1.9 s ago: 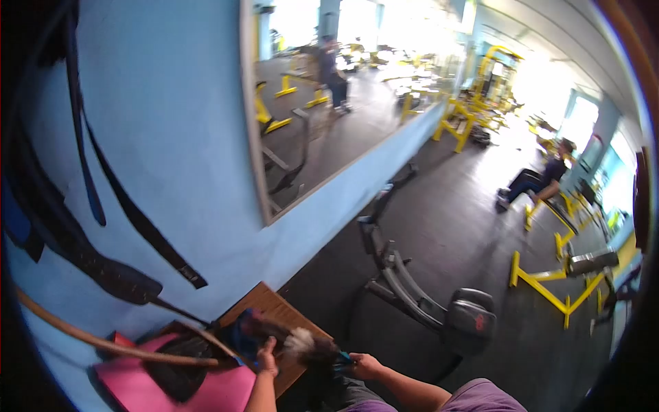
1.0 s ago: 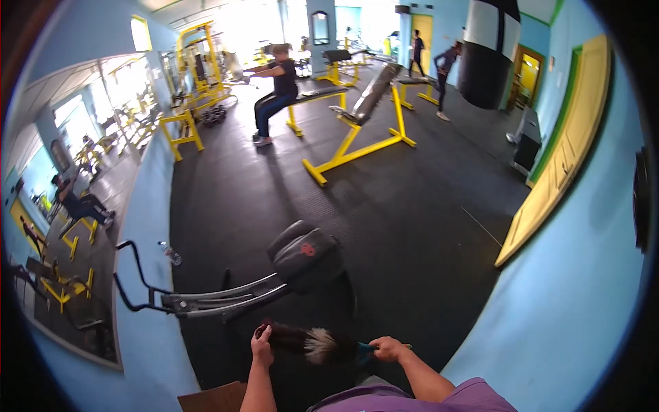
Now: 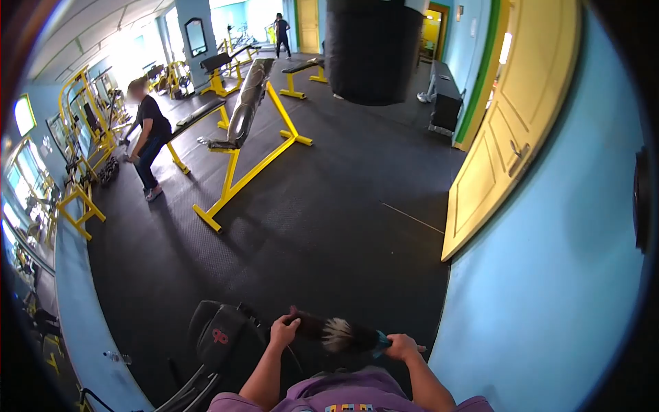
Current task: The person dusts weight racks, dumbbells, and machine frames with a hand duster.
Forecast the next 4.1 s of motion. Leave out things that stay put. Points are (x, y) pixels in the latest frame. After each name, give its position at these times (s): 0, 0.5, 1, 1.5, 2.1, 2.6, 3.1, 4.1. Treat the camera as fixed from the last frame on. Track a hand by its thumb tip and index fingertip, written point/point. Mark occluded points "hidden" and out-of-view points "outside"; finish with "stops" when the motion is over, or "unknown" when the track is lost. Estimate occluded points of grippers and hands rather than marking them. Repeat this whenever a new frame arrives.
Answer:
feather duster: (347, 337) (304, 241) (287, 184) (294, 140) (321, 99) (325, 79) (318, 67) (271, 61)
left hand: (299, 320)/(294, 318) (261, 236)/(255, 237) (256, 185)/(253, 189) (270, 135)/(268, 136) (303, 96)/(299, 99) (308, 77)/(306, 80) (303, 68)/(302, 70) (261, 63)/(260, 65)
right hand: (380, 350)/(385, 345) (335, 245)/(338, 244) (310, 184)/(313, 185) (310, 148)/(315, 148) (335, 101)/(337, 102) (337, 81)/(338, 81) (327, 65)/(329, 66) (278, 58)/(278, 58)

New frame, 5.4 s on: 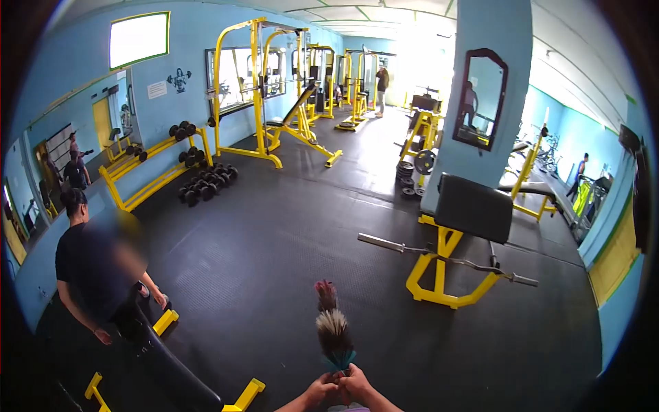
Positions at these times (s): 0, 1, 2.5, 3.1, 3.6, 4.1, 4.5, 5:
feather duster: (335, 336) (287, 190) (203, 152) (180, 150) (164, 149) (152, 149) (144, 153) (141, 152)
left hand: (339, 382)/(343, 375) (288, 198)/(286, 202) (204, 152)/(204, 157) (182, 150)/(182, 155) (166, 149)/(166, 152) (154, 149)/(155, 150) (146, 152)/(146, 153) (141, 151)/(142, 153)
right hand: (339, 379)/(339, 370) (290, 200)/(289, 201) (205, 153)/(205, 155) (182, 149)/(182, 151) (166, 148)/(167, 149) (153, 147)/(155, 149) (144, 148)/(145, 149) (141, 147)/(141, 147)

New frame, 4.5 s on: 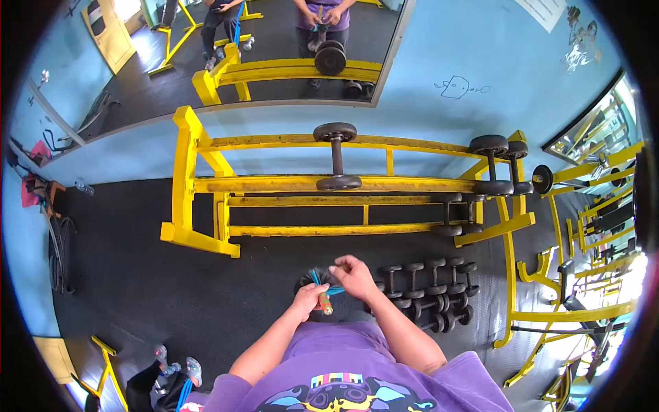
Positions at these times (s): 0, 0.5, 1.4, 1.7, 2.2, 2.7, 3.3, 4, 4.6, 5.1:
feather duster: (317, 283) (312, 232) (343, 218) (384, 235) (400, 237) (437, 224) (431, 225) (406, 229) (331, 234) (290, 230)
left hand: (326, 284)/(325, 290) (317, 230)/(315, 239) (351, 207)/(354, 217) (369, 223)/(363, 233) (391, 244)/(389, 250) (399, 232)/(397, 233) (398, 232)/(394, 233) (387, 234)/(382, 235) (299, 255)/(297, 255) (265, 263)/(266, 262)
right hand: (332, 268)/(337, 265) (331, 195)/(336, 190) (343, 229)/(340, 230) (380, 240)/(385, 240) (402, 280)/(406, 281) (442, 269)/(445, 268) (439, 267)/(441, 268) (412, 276)/(415, 278) (338, 289)/(343, 288) (307, 281)/(315, 280)

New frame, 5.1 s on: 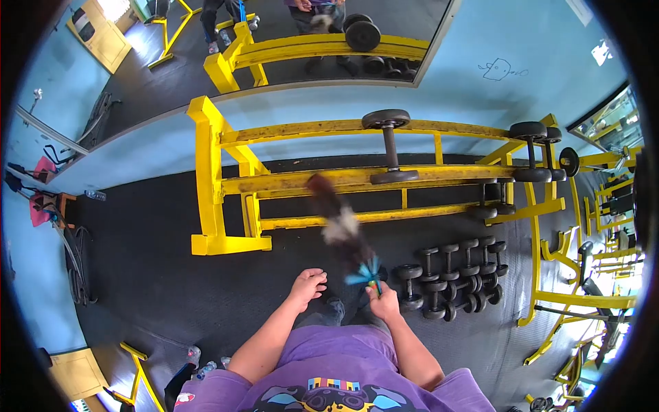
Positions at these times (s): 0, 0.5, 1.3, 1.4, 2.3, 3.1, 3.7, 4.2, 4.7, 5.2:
feather duster: (345, 233) (303, 229) (284, 220) (317, 219) (277, 210) (261, 212) (260, 203) (229, 138) (250, 129) (296, 121)
left hand: (323, 275)/(322, 272) (304, 273)/(304, 272) (290, 267)/(291, 265) (291, 265)/(292, 264) (275, 238)/(277, 239) (250, 223)/(253, 224) (244, 219)/(244, 221) (231, 192)/(225, 185) (237, 190)/(231, 181) (264, 184)/(260, 176)
right hand: (369, 288)/(375, 285) (327, 283)/(335, 279) (326, 263)/(335, 260) (355, 267)/(363, 263) (325, 240)/(332, 233) (308, 239)/(316, 230) (311, 235)/(319, 225) (277, 146)/(287, 148) (297, 136)/(309, 143) (345, 141)/(359, 151)

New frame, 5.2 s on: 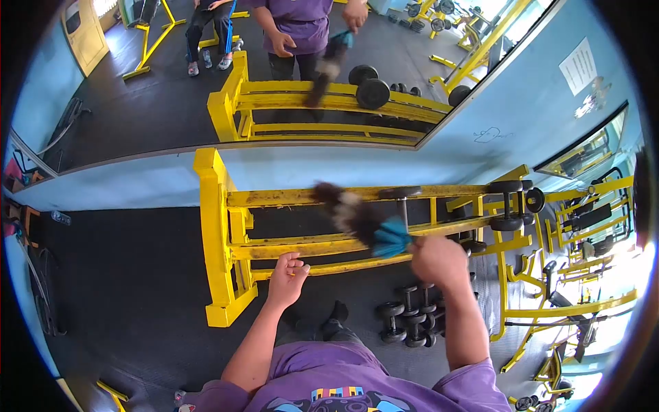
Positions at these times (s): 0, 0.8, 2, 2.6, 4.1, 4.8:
feather duster: (360, 218) (381, 217) (460, 176) (507, 190) (523, 178) (533, 166)
left hand: (308, 268)/(299, 257) (320, 274)/(313, 263) (426, 222)/(418, 217) (462, 205)/(456, 199) (462, 223)/(457, 216) (494, 199)/(488, 195)
right hand: (416, 249)/(422, 254) (431, 237)/(438, 239) (498, 170)/(496, 166) (532, 194)/(531, 193) (539, 176)/(537, 177) (543, 158)/(541, 163)

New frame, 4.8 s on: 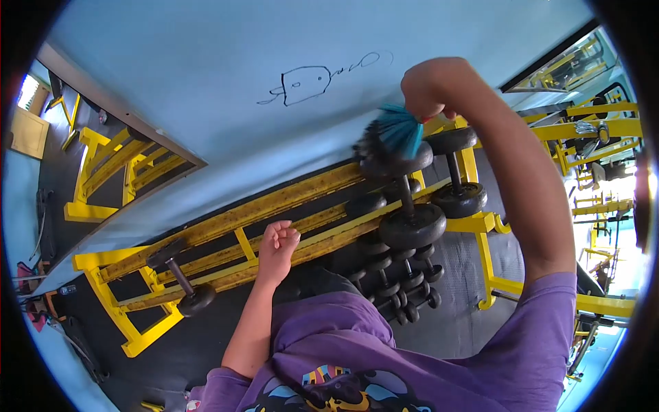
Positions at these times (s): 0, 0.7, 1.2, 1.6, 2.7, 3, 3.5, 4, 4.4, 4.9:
feather duster: (391, 137) (418, 130) (476, 105) (507, 104) (511, 131) (526, 139) (530, 152) (520, 179) (524, 217) (506, 227)
left hand: (296, 235)/(289, 225) (312, 224)/(304, 213) (402, 174)/(387, 159) (438, 171)/(429, 152) (464, 164)/(468, 132) (461, 167)/(470, 138) (461, 170)/(471, 139) (471, 179)/(484, 144) (482, 205)/(490, 161) (480, 206)/(483, 164)
right hand: (430, 103)/(428, 116) (471, 109)/(468, 119) (497, 88)/(505, 94) (537, 106)/(540, 111) (546, 147)/(547, 152) (558, 157)/(561, 161) (553, 187)/(553, 191) (540, 221)/(539, 221) (536, 258)/(535, 257) (504, 275)/(503, 279)

